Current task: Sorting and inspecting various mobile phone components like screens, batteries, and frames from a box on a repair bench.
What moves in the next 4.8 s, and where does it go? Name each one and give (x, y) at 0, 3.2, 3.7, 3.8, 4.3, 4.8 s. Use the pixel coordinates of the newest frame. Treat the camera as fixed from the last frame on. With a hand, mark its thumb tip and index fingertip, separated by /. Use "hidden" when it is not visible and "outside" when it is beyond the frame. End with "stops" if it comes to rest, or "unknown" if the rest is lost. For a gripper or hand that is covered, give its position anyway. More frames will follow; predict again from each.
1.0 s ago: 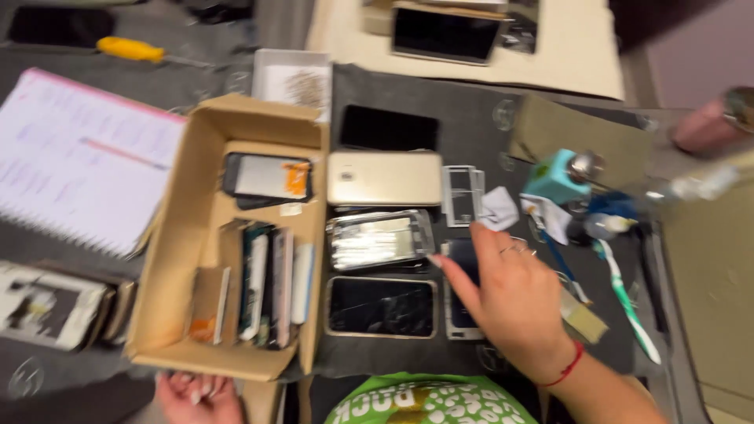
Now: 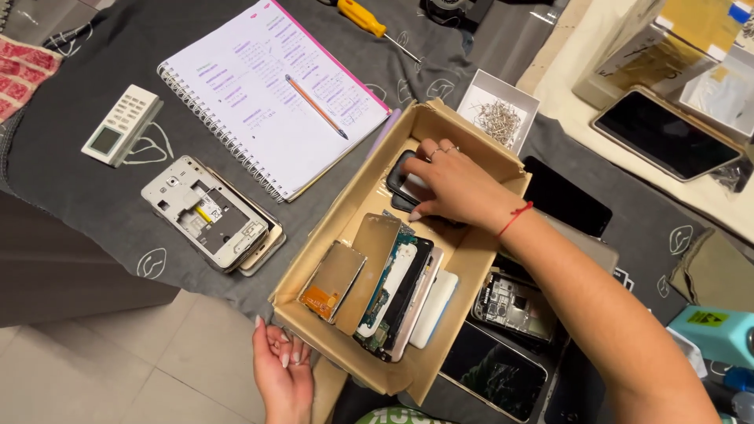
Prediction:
small LCD screen with orange flex cable: (416, 187) (642, 384) (617, 388) (609, 387) (571, 404) (558, 357)
right hand: (414, 220)/(409, 179) (646, 412)/(647, 401) (602, 415)/(606, 410) (592, 415)/(594, 410) (612, 421)/(610, 420) (600, 367)/(594, 366)

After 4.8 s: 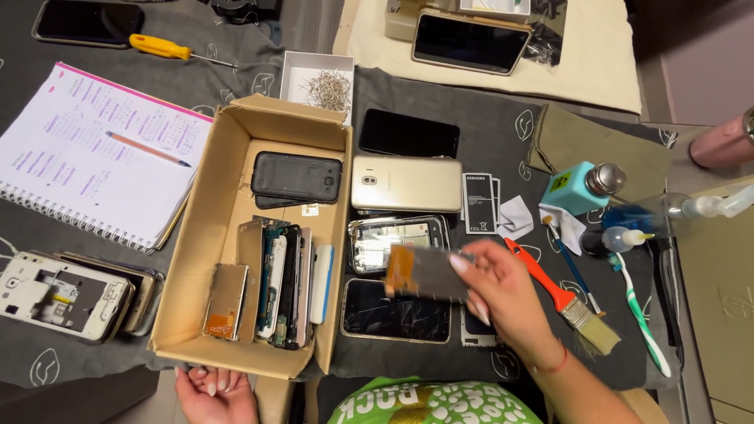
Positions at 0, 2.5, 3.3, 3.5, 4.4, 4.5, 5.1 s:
small LCD screen with orange flex cable: (426, 273) hidden (391, 248) stops
dark grey phone back cover: (297, 177) (247, 185) (490, 291) (489, 291) (481, 281) stops
black phone back cover: (276, 203) (276, 203) (276, 203) (276, 203) (276, 203) (276, 203) (296, 184)
right hand: (456, 265)/(456, 267) (257, 199)/(270, 199) (517, 310)/(512, 296) (520, 311)/(513, 297) (439, 78)/(447, 17) (435, 80)/(438, 15) (423, 69)/(444, 18)

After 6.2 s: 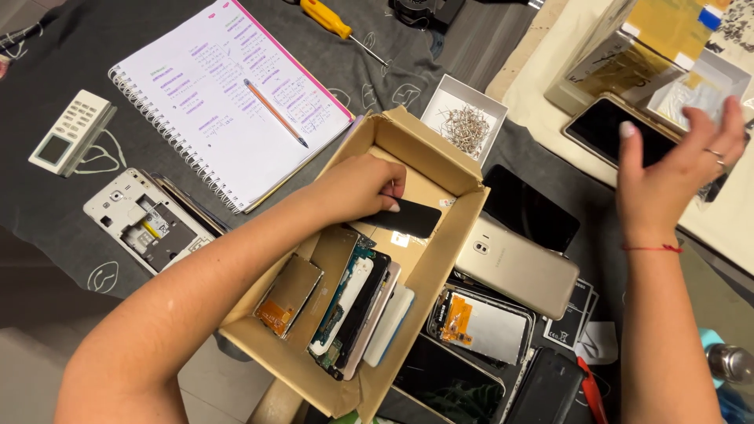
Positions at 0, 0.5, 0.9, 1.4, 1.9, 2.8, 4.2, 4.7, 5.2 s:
black phone back cover: (403, 216) (479, 257) outside outside outside outside stops
small LCD screen with orange flex cable: (289, 294) (289, 294) (289, 294) (289, 294) (289, 294) (289, 294) (300, 281) (294, 267) (358, 359)
left hand: (392, 210)/(391, 199) (457, 250)/(466, 213) (538, 423)/(542, 369) outside outside (352, 394)/(353, 384) (290, 309)/(286, 293) (274, 299)/(276, 287) (342, 376)/(335, 335)
right hand: (632, 124)/(679, 115) outside outside outside outside (589, 172)/(644, 137) (574, 146)/(634, 112) unknown

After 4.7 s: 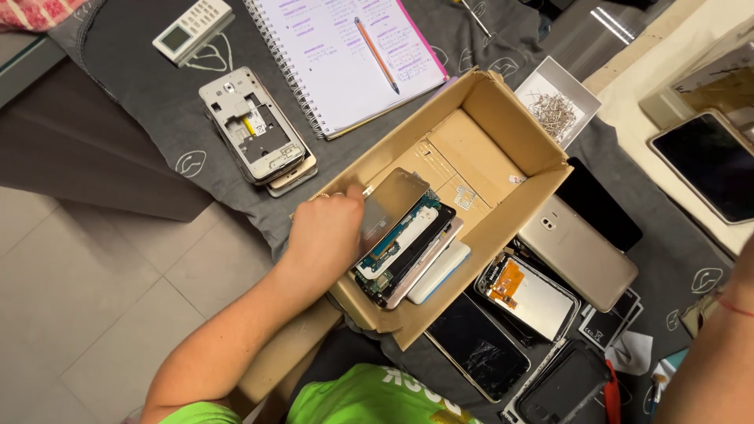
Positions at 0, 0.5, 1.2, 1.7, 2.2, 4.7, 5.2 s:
small LCD screen with orange flex cable: (365, 196) (432, 272) (524, 400) (541, 311) (535, 301) stops
small black plastic phone component: hidden hidden (360, 236) (360, 236) (360, 236) hidden (493, 288)
left hand: (343, 217)/(347, 208) (421, 278)/(419, 244) outside/(503, 402) outside (494, 415)/(490, 409) (359, 232)/(365, 215) (455, 286)/(467, 264)

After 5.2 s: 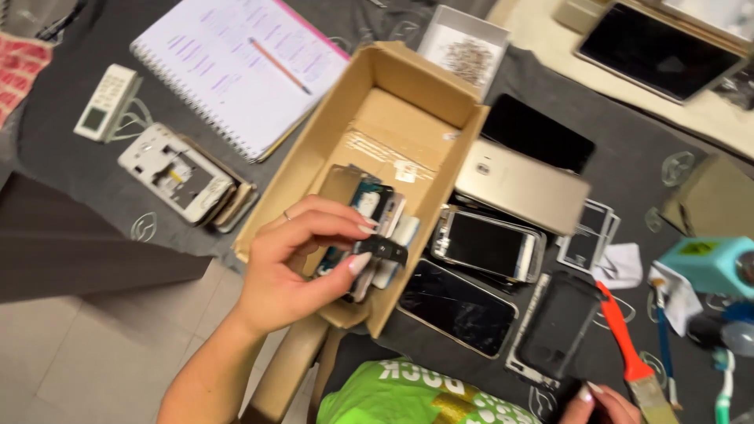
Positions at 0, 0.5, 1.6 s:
small black plastic phone component: (383, 249) (605, 277) hidden
left hand: (361, 258)/(365, 234) (572, 269)/(593, 256) (674, 200)/(679, 189)
right hand: (587, 387)/(594, 389) (581, 406)/(587, 403) (598, 399)/(594, 392)

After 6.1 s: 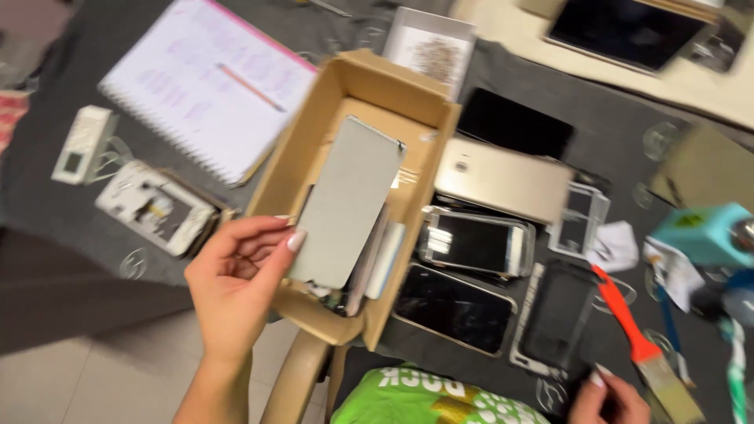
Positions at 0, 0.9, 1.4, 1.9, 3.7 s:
thin silver metal screen plate: (346, 203) (545, 198) (520, 180) (508, 176) (486, 179)
left hand: (295, 240)/(281, 222) (526, 172)/(535, 162) (516, 146)/(525, 146) (493, 143)/(505, 140) (304, 252)/(310, 223)

